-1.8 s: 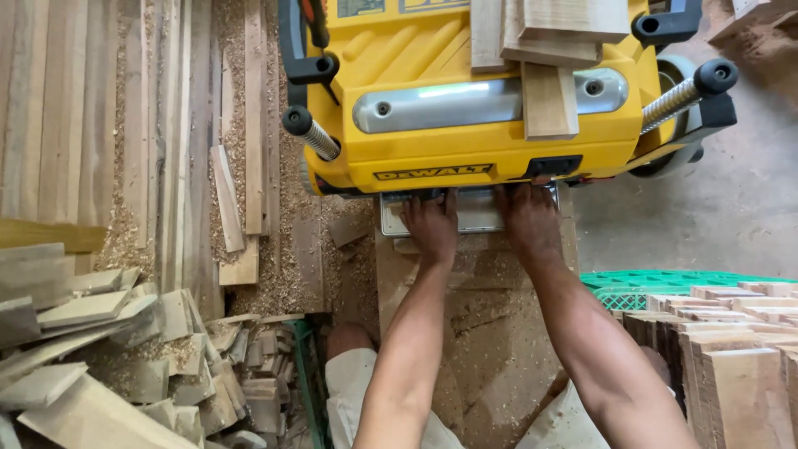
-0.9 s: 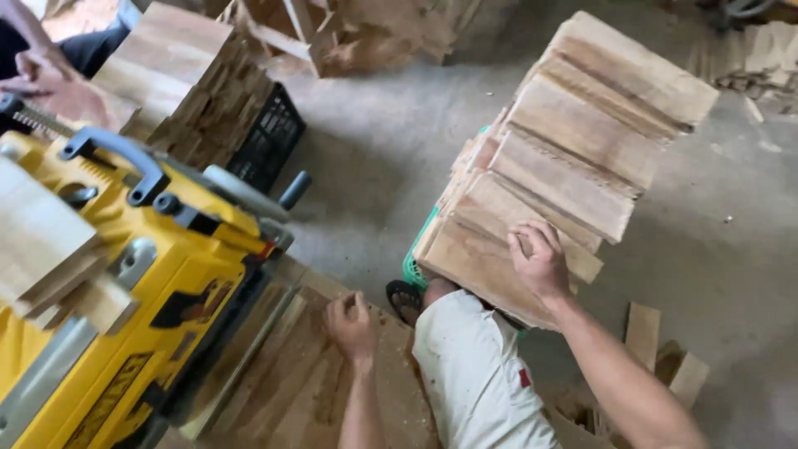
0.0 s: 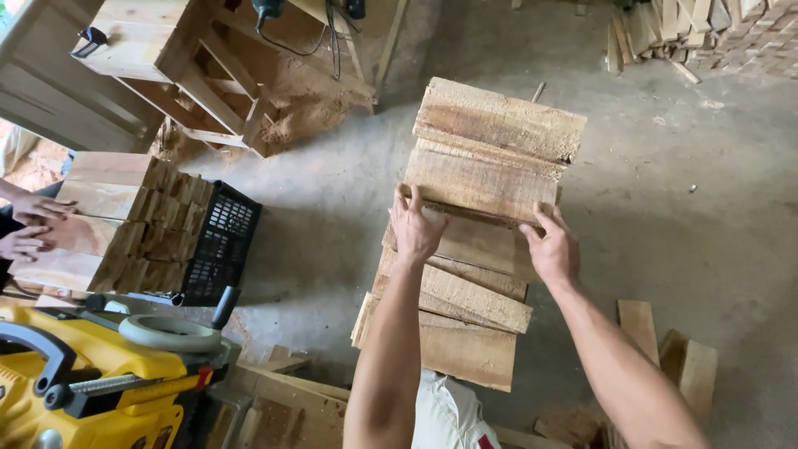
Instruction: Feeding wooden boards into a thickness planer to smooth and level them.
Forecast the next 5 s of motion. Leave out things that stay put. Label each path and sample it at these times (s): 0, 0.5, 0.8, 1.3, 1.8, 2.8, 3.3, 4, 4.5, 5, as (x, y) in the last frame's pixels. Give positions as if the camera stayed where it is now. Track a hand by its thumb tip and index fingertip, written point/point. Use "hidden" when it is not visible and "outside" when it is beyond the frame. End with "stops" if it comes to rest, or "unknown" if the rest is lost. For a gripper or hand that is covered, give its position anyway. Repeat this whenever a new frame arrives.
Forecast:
rough brown wooden board: (480, 183) (432, 306) (334, 407) outside outside outside outside hidden hidden hidden
left hand: (448, 218)/(416, 184) (373, 312)/(353, 301) (314, 422)/(299, 408) outside outside outside outside outside outside (391, 308)/(383, 306)
right hand: (518, 228)/(532, 205) (505, 337)/(502, 308) (411, 416)/(399, 396) outside outside outside (207, 446)/(207, 434) (184, 447)/(199, 413) (296, 403)/(291, 402) (502, 264)/(509, 244)

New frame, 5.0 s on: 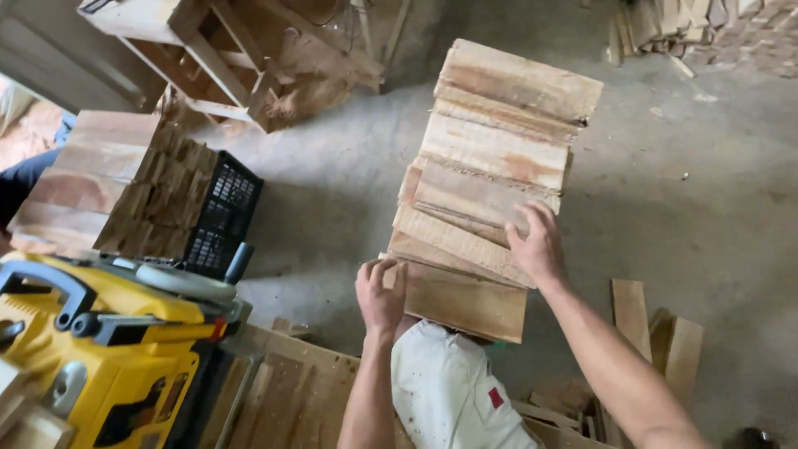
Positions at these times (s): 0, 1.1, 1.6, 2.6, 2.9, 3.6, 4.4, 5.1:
pale board with orange stain: (495, 150) (481, 215) (360, 319) (232, 445) (218, 432) (209, 415) hidden hidden
left hand: (402, 265)/(394, 262) (430, 213)/(391, 197) (373, 343)/(326, 333) outside outside (221, 441)/(201, 446) (191, 428)/outside (281, 385)/(272, 387)
right hand: (510, 224)/(517, 205) (542, 246)/(562, 220) (423, 336)/(420, 316) (297, 447)/(281, 437) (265, 428)/(251, 419) (238, 401)/(236, 390) (212, 399)/(230, 385) (299, 339)/(300, 334)

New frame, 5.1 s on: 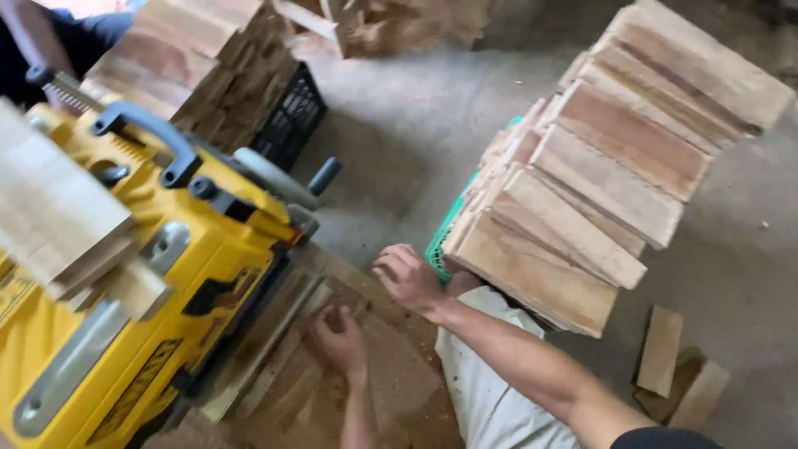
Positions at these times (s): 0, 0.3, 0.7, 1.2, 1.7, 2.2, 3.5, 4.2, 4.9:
greyish tan wooden board: (605, 185) (605, 185) (609, 187) (626, 198) (511, 230) (310, 374) (263, 327) hidden hidden
left hand: (339, 309)/(329, 309) (506, 236)/(497, 220) (561, 198)/(534, 157) (610, 193)/(579, 149) (551, 323)/(491, 268) (376, 434)/(317, 411) (278, 354)/(254, 351) (250, 330)/(239, 353) (250, 329)/(242, 339)
right hand: (375, 268)/(377, 264) (609, 228)/(627, 208) (639, 239)/(668, 211) (672, 252)/(686, 231) (548, 289)/(539, 259) (372, 408)/(361, 369) (295, 324)/(288, 316) (268, 306)/(294, 293) (322, 309)/(329, 298)

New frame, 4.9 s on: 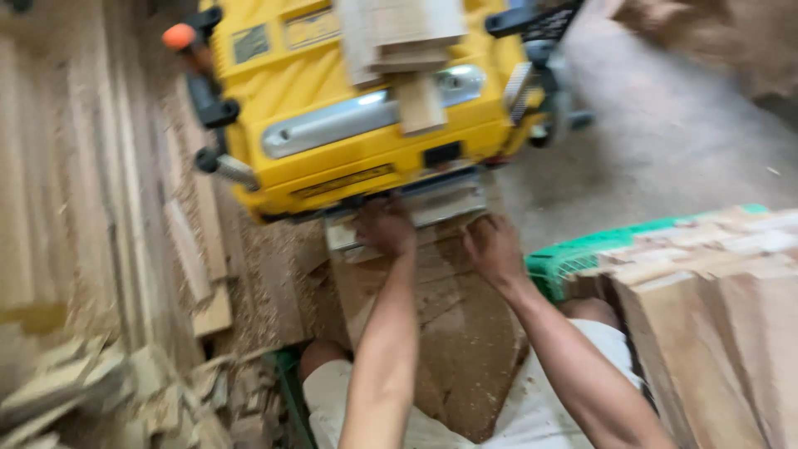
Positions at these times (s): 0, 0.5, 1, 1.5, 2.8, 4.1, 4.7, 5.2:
wooden board with dark streak: outside outside outside outside (465, 282) (420, 227) (416, 211) (414, 205)
left hand: (393, 201)/(382, 204) (674, 298)/(673, 288) outside outside (483, 319)/(431, 287) (425, 268)/(402, 245) (414, 236)/(397, 223) (411, 221)/(385, 225)
right hand: (468, 233)/(477, 228) outside outside outside (509, 326)/(510, 314) (444, 262)/(450, 238) (437, 231)/(457, 219) (429, 214)/(454, 211)

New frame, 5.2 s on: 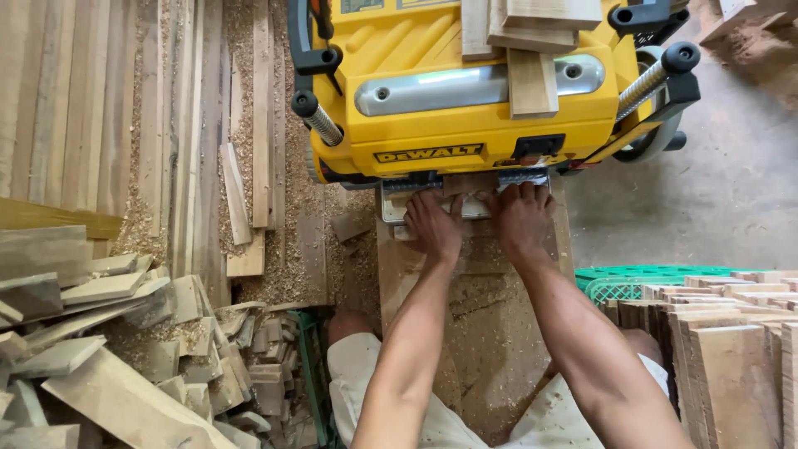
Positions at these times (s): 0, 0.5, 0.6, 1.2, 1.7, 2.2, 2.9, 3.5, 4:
tan and reddish wooden board: hidden hidden hidden outside outside outside outside (565, 290) (486, 263)
left hand: (465, 199)/(439, 197) (466, 178)/(440, 183) (463, 181)/(444, 184) (728, 351)/(720, 348) outside outside outside (561, 389)/(545, 331) (487, 347)/(467, 301)
right hand: (484, 195)/(510, 198) (519, 246)/(529, 236) (528, 254)/(537, 241) outside outside outside outside (584, 350)/(580, 336) (507, 349)/(507, 312)

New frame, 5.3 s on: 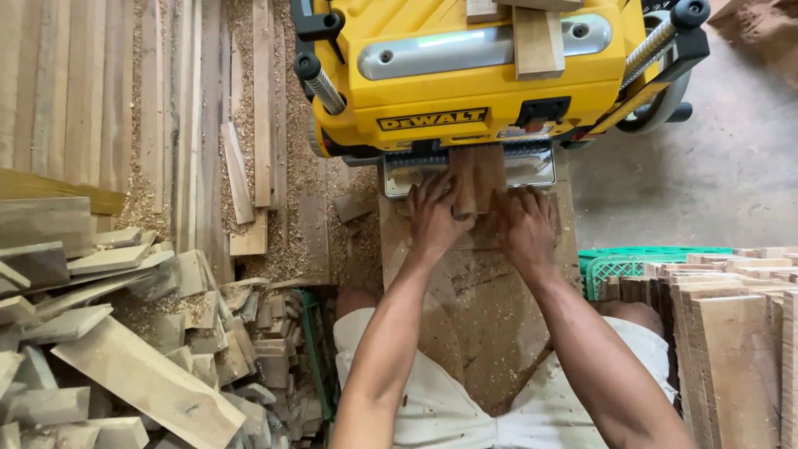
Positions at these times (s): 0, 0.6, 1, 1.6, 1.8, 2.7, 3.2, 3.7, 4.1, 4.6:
tan and reddish wooden board: (478, 178) (478, 164) (477, 155) hidden hidden hidden hidden hidden hidden hidden
light yellowish wooden board: outside outside outside outside outside outside outside outside outside (574, 288)
left hand: (471, 215)/(459, 179) (463, 186)/(458, 173) (462, 170)/(453, 169) (459, 155)/(448, 166) (455, 156)/(447, 167) outside outside outside (764, 420)/(756, 350) (554, 355)/(532, 299)
right hand: (495, 212)/(498, 195) (492, 179)/(504, 178) (492, 168)/(505, 175) (490, 150)/(521, 157) (510, 169)/(515, 178) outside outside outside outside (568, 317)/(568, 303)

